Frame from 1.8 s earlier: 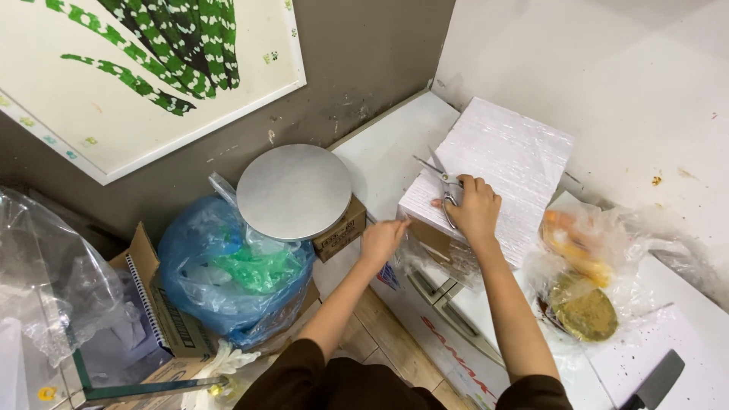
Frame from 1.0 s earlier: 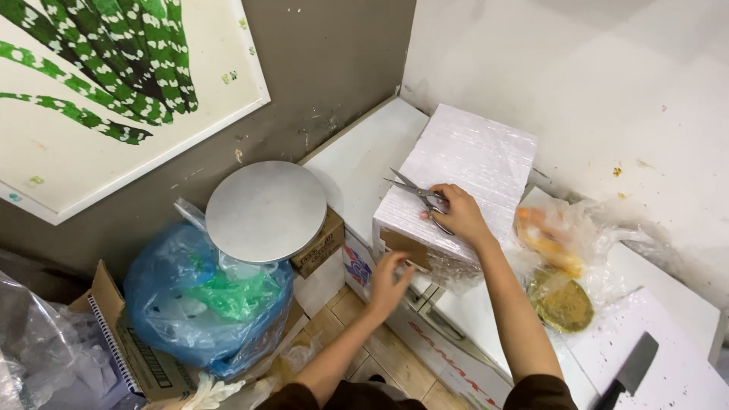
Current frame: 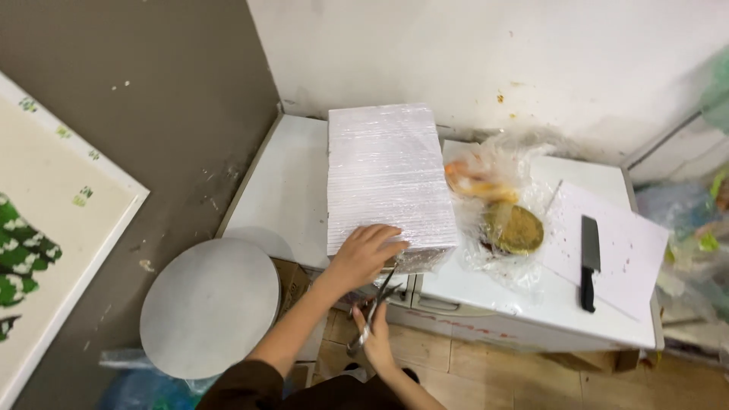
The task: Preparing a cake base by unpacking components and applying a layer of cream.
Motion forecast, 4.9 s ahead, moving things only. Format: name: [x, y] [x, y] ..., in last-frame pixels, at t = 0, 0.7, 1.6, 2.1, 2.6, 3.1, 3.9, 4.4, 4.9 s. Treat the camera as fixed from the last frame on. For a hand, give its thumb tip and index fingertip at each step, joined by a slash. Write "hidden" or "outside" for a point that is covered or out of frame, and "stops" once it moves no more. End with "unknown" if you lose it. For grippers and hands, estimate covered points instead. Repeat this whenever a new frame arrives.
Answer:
metal scissors: [374, 310] [455, 315] [469, 275] [469, 265] [453, 292] [420, 265] [408, 245] [407, 240] [391, 213]
plastic-wrapped stack of white cake boards: [387, 182] [405, 175] [400, 179] [393, 176] [382, 182] stops
clear plastic wrap: [416, 259] [422, 254] [461, 236] [450, 227] [389, 214] [390, 209] [390, 197] [391, 194] [383, 181]
left hand: [385, 254]/[402, 242] [440, 251]/[435, 249] [495, 237]/[493, 233] [485, 228]/[484, 224] [391, 236]/[387, 229] [396, 234]/[392, 232] [383, 214]/[377, 220] [388, 216]/[378, 215] [371, 200]/[365, 208]
right hand: [357, 308]/[365, 298] [434, 305]/[461, 302] [449, 259]/[472, 257] [448, 262]/[465, 255] [448, 290]/[442, 298] [413, 249]/[408, 270] [402, 226]/[401, 252] [401, 223]/[401, 247] [387, 191]/[383, 219]

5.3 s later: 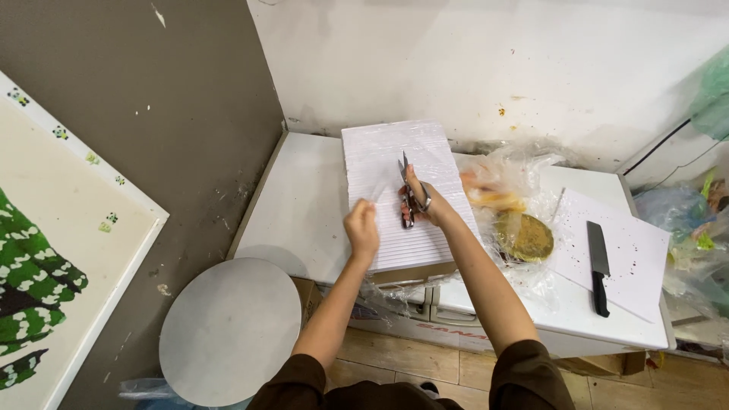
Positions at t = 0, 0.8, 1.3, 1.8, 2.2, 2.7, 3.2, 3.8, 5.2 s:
metal scissors: [409, 191] [487, 259] [502, 257] [520, 253] [506, 264] [537, 373] outside outside outside
left hand: [373, 205]/[376, 215] [368, 271]/[359, 269] [333, 247]/[329, 243] [423, 266]/[423, 241] [424, 286]/[427, 278] [492, 338]/[496, 335] [533, 365]/[525, 359] [525, 368]/[534, 369] [652, 398]/outside
right hand: [410, 169]/[401, 198] [471, 258]/[490, 249] [484, 254]/[497, 251] [497, 248]/[512, 247] [493, 270]/[506, 262] [533, 378]/[549, 374] outside outside outside

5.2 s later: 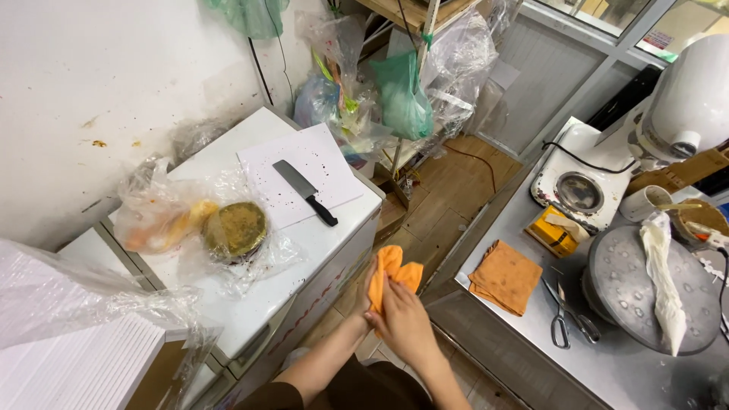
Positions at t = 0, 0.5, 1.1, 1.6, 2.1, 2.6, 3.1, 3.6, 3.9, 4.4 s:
orange cloth: [393, 273] [430, 286] hidden hidden hidden [514, 271] stops
white square cake board: hidden hidden hidden outside outside [325, 284] [500, 340] [567, 336] [540, 274] [604, 275]
piping bag of white cream: [663, 279] [663, 279] [663, 279] [663, 279] [663, 279] [663, 279] [663, 279] [663, 279] [659, 268] outside
left hand: [379, 262]/[403, 267] [410, 321]/[410, 271] outside/[99, 387] [115, 406]/[100, 408] outside outside/[323, 383] [504, 278]/[513, 235] [527, 280]/[530, 287] [513, 233]/[509, 243] [568, 235]/[563, 244]
right hand: [371, 312]/[385, 279] [435, 279]/[436, 269] [382, 263]/[388, 232] [217, 334]/[202, 307] [193, 353]/[185, 332] [414, 309]/[384, 281] [563, 392]/[531, 355] outside/[598, 391] [673, 305]/[693, 302] outside

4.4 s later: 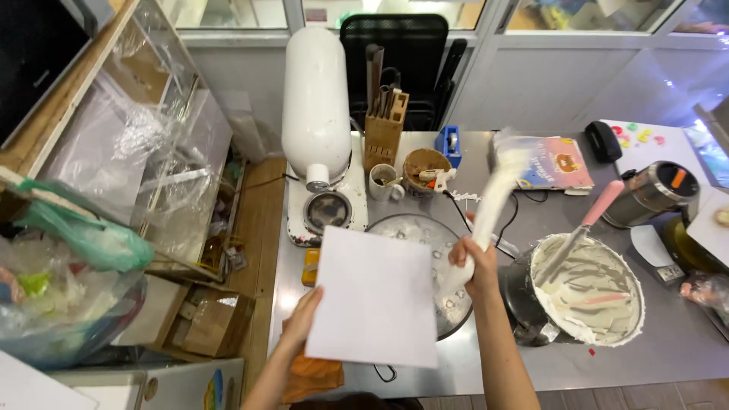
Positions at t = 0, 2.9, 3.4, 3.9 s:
left hand: [319, 290]/[330, 290] outside outside outside
right hand: [464, 240]/[461, 225] [210, 392]/[205, 372] outside outside

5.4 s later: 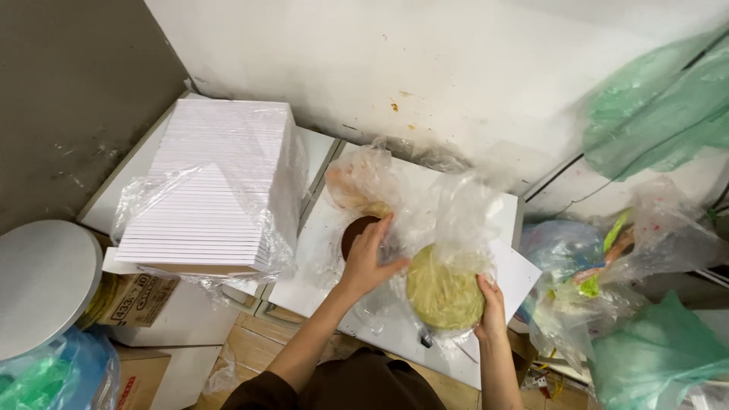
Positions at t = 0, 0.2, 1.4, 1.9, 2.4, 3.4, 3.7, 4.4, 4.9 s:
round green sponge cake layer: [444, 288] [438, 307] [407, 304] [449, 298] [449, 311] [344, 286] [333, 257] outside outside
clear plastic bag: [456, 245] [439, 268] [396, 299] [402, 313] [404, 339] [429, 292] [468, 269] [457, 237] [457, 237]
left hand: [407, 260]/[390, 217] [385, 239]/[380, 234] [411, 276]/[413, 276] [354, 324]/[343, 320] [398, 352]/[393, 293] [332, 290]/[327, 269] [314, 265]/[308, 243] outside outside
right hand: [482, 276]/[469, 273] [478, 288]/[462, 292] [439, 304]/[410, 294] [469, 311]/[461, 300] [494, 313]/[484, 298] [520, 284]/[510, 281] [534, 303]/[544, 308] outside outside

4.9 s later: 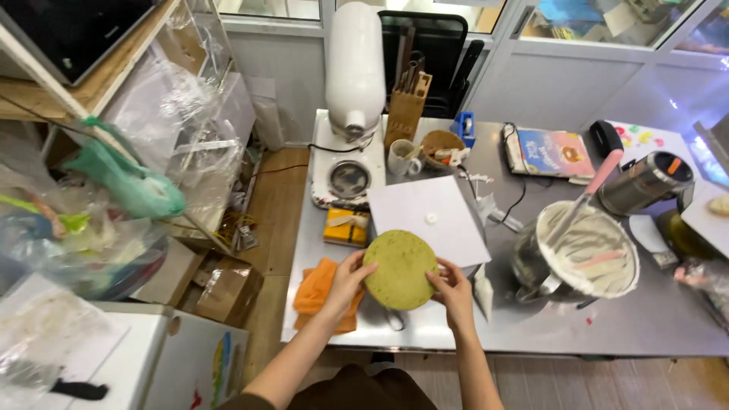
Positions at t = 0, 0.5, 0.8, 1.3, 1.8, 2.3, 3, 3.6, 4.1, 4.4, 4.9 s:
white square cake board: [429, 220] [429, 220] [430, 219] [423, 209] [418, 212] [413, 221] stops
round green sponge cake layer: [400, 270] [434, 224] [435, 214] [413, 207] stops
pastry brush: hidden [414, 148] [414, 148] [414, 148] [404, 139] [405, 137] [423, 189] [433, 180] [433, 195] [424, 177] [420, 196]
left hand: [373, 265]/[373, 251] [415, 218]/[408, 212] [448, 234]/[439, 210] [407, 217]/[399, 199] [391, 232]/[384, 216] [385, 252]/[383, 242] [385, 243]/[385, 233] stops
right hand: [429, 274]/[431, 260] [464, 222]/[466, 215] [464, 229]/[469, 217] [470, 224]/[474, 213] [403, 138]/[408, 134] [409, 128]/[408, 131] [442, 181]/[440, 185] [445, 170]/[446, 174] [441, 191]/[443, 192] [439, 168]/[436, 171] [434, 189]/[432, 192]

